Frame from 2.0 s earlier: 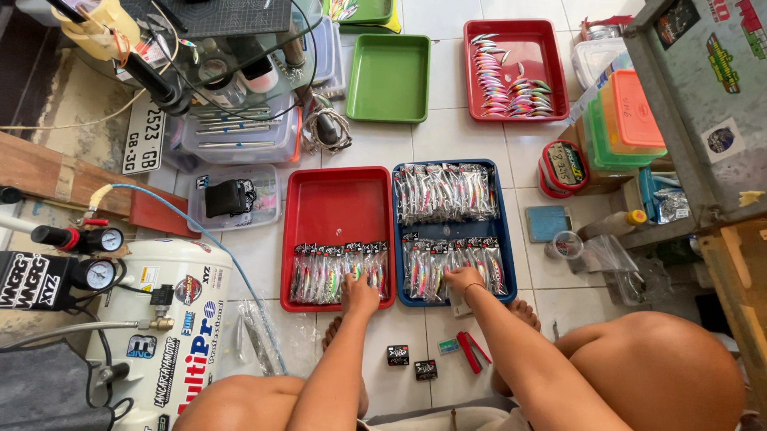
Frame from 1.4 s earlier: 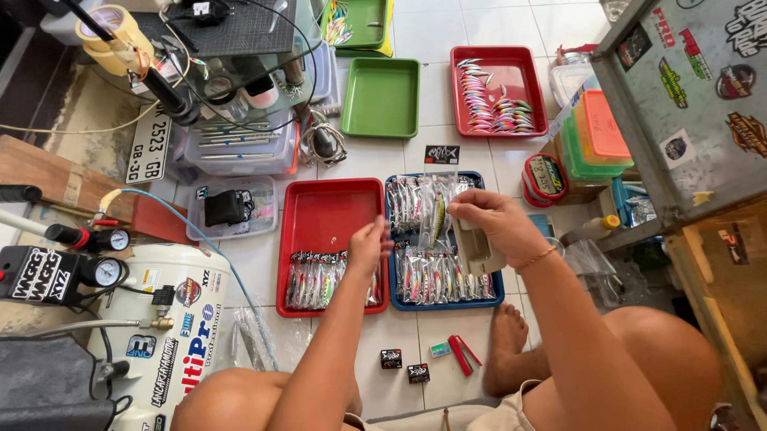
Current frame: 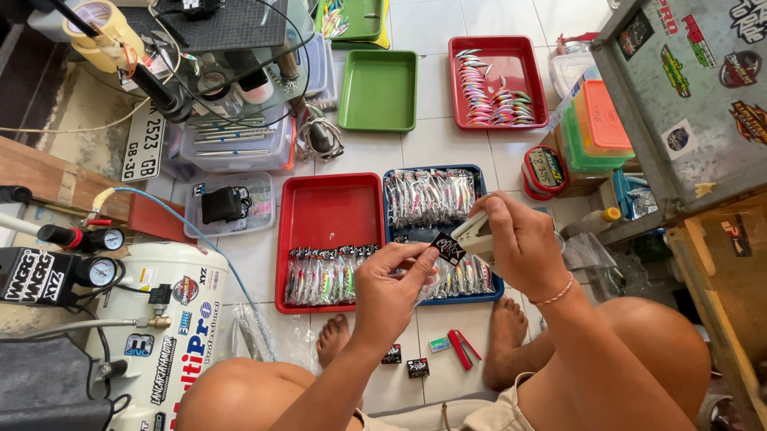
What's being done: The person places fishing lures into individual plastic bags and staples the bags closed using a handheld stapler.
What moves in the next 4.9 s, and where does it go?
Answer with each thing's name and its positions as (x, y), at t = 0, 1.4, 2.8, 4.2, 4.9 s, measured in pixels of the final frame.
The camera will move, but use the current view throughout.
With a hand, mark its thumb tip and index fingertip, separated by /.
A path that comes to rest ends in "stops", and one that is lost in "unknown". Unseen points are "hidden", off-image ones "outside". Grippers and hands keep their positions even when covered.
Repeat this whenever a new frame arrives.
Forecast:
beige handheld punch-style stapler: (475, 235) (467, 249) (494, 200) (478, 302) (455, 287)
bagged yellow-green lure with black header: (429, 269) (441, 273) (375, 229) (326, 272) hidden
bagged pink lure with black header: hidden hidden hidden (481, 259) (417, 224)
left hand: (436, 253)/(434, 245) (449, 258)/(446, 252) (386, 227)/(373, 223) (335, 289)/(329, 275) (401, 190)/(410, 192)
right hand: (497, 202)/(471, 209) (473, 217)/(460, 222) (523, 142)/(483, 175) (474, 276)/(485, 279) (440, 237)/(446, 242)

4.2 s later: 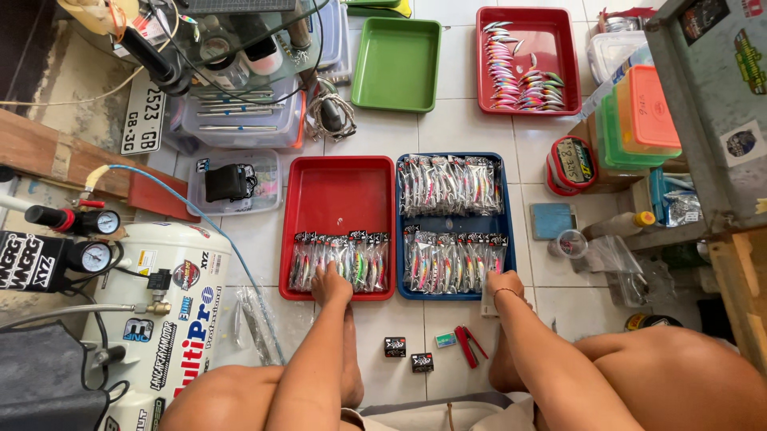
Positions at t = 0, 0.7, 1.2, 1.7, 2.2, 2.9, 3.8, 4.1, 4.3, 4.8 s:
beige handheld punch-style stapler: (489, 302) (473, 303) (529, 238) (492, 267) (487, 269) (501, 245) (495, 240) (491, 293) (482, 295) (485, 302)
bagged pink lure with black header: (496, 257) (437, 233) (443, 297) (455, 303) (453, 302) (452, 296) (381, 235) (337, 258) (327, 258) (323, 260)
left hand: (341, 280)/(335, 264) (422, 194)/(431, 196) (453, 265)/(446, 255) (468, 278)/(462, 269) (464, 279)/(463, 271) (459, 269)/(454, 259) (382, 227)/(373, 222) (335, 260)/(333, 257) (325, 265)/(324, 262) (336, 280)/(331, 267)
right hand: (488, 275)/(498, 278) (461, 248)/(466, 251) (560, 165)/(525, 191) (509, 238)/(501, 257) (506, 236)/(494, 260) (523, 215)/(511, 228) (472, 210)/(481, 218) (477, 266)/(492, 272) (466, 268)/(497, 274) (476, 277)/(494, 284)

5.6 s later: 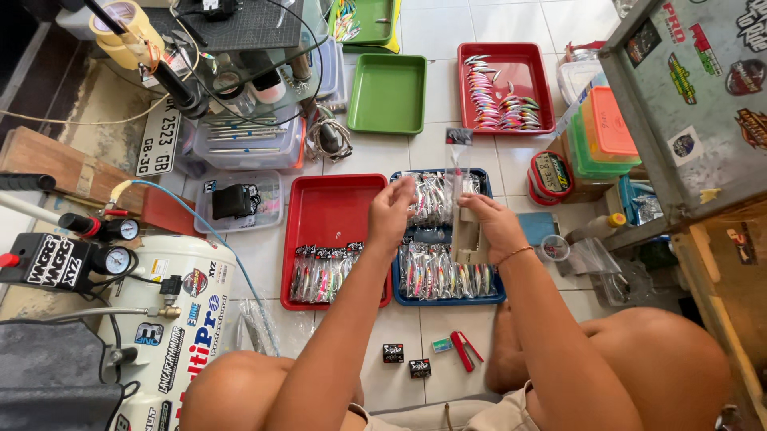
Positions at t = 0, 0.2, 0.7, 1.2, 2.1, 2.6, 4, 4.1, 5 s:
beige handheld punch-style stapler: (469, 236) (463, 245) (512, 206) (481, 230) (489, 217) (491, 244) (467, 304) (468, 304) (462, 263)
bagged red-headed lure with black header: (458, 174) (430, 165) (423, 253) (444, 269) (447, 263) (440, 236) (319, 267) (320, 268) hidden
left hand: (414, 181)/(409, 180) (416, 142)/(416, 134) (424, 223)/(421, 219) (455, 248)/(451, 242) (456, 240)/(452, 233) (433, 219)/(428, 215) (330, 287)/(327, 268) (334, 290)/(328, 270) (400, 169)/(406, 170)
right hand: (458, 200)/(463, 197) (439, 211)/(441, 200) (541, 161)/(501, 181) (506, 199)/(483, 207) (519, 184)/(499, 207) (478, 194)/(447, 205) (454, 280)/(471, 283) (454, 280)/(470, 284) (430, 223)/(431, 228)

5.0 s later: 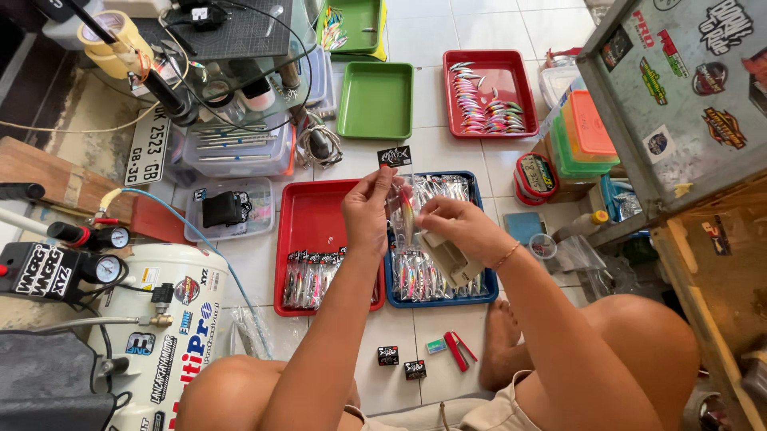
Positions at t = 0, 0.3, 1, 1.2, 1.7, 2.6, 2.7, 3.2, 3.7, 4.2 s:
beige handheld punch-style stapler: (451, 257) (498, 179) (470, 213) (463, 222) (464, 213) (472, 212) (479, 224) (437, 294) (426, 294) (442, 282)
bagged red and gold lure with black header: (401, 200) (403, 219) (434, 253) (435, 252) (434, 253) (396, 220) (364, 227) (295, 277) (294, 273) hidden
left hand: (388, 168)/(394, 169) (408, 187)/(404, 185) (442, 236)/(438, 228) (443, 233)/(439, 225) (445, 231)/(441, 224) (405, 221)/(397, 216) (372, 227)/(363, 226) (299, 285)/(293, 284) (308, 287)/(298, 282) (362, 259)/(362, 252)
right hand: (418, 220)/(420, 224) (520, 132)/(488, 154) (488, 185)/(474, 201) (475, 191)/(468, 211) (482, 185)/(472, 201) (465, 168)/(454, 187) (461, 180)/(470, 204) (423, 272)/(427, 275) (405, 273)/(425, 287) (428, 256)/(448, 273)

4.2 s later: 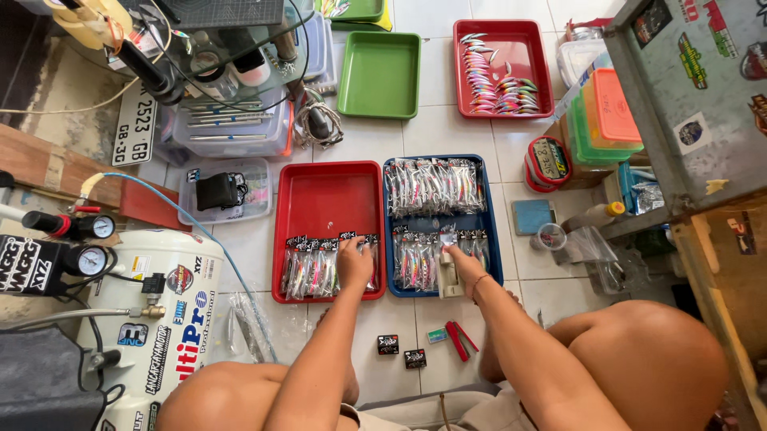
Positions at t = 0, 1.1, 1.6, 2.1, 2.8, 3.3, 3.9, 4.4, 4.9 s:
beige handheld punch-style stapler: (449, 275) (497, 218) (482, 231) (511, 201) (485, 210) (451, 293) (453, 281) (442, 273) (542, 203)
bagged red and silver lure with black header: (448, 245) (457, 273) (452, 268) (452, 262) (399, 197) (330, 259) (333, 261) hidden hidden
bagged olive lure with black header: hidden hidden hidden hidden hidden hidden (452, 244) (409, 196) (436, 266)
left hand: (366, 248)/(366, 241) (469, 247)/(463, 238) (466, 247)/(461, 235) (457, 235)/(452, 227) (397, 194)/(393, 193) (332, 263)/(332, 262) (346, 271)/(347, 264) (401, 166)/(405, 166) (449, 239)/(442, 232)
right hand: (436, 248)/(455, 265) (518, 190)/(499, 197) (501, 199)/(492, 224) (542, 169)/(519, 189) (500, 155)/(467, 183) (437, 269)/(443, 277) (443, 254)/(459, 272) (429, 225)/(422, 235) (566, 135)/(515, 156)

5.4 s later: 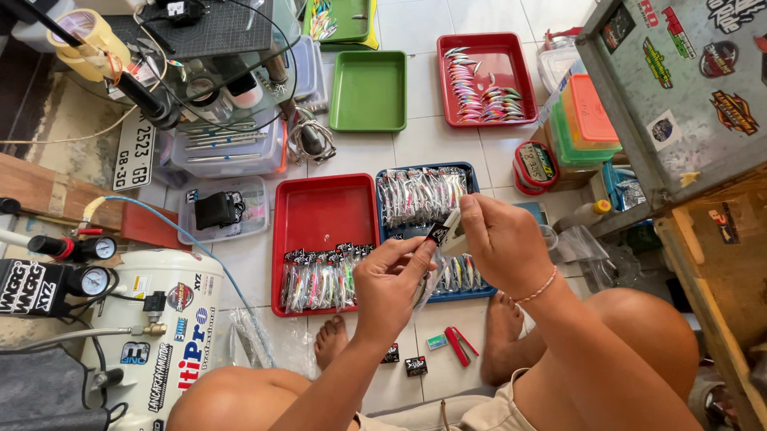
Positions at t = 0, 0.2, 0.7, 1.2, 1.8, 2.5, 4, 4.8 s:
beige handheld punch-style stapler: (454, 233) (454, 234) (457, 234) (497, 243) (455, 242) (413, 295) (407, 293) (419, 285)
bagged olive lure with black header: (427, 269) (427, 268) (430, 267) (416, 256) (353, 237) (348, 269) (361, 266) (360, 266)
left hand: (433, 246)/(430, 234) (434, 246)/(429, 234) (439, 248)/(434, 236) (412, 227)/(409, 221) (368, 234)/(354, 231) (355, 282)/(351, 271) (364, 283)/(360, 271) (366, 264)/(363, 264)
right hand: (467, 202)/(467, 227) (472, 198)/(462, 225) (472, 196)/(469, 228) (483, 183)/(451, 212) (424, 207)/(434, 227) (398, 271)/(402, 282) (390, 266)/(392, 278) (403, 253)/(403, 272)

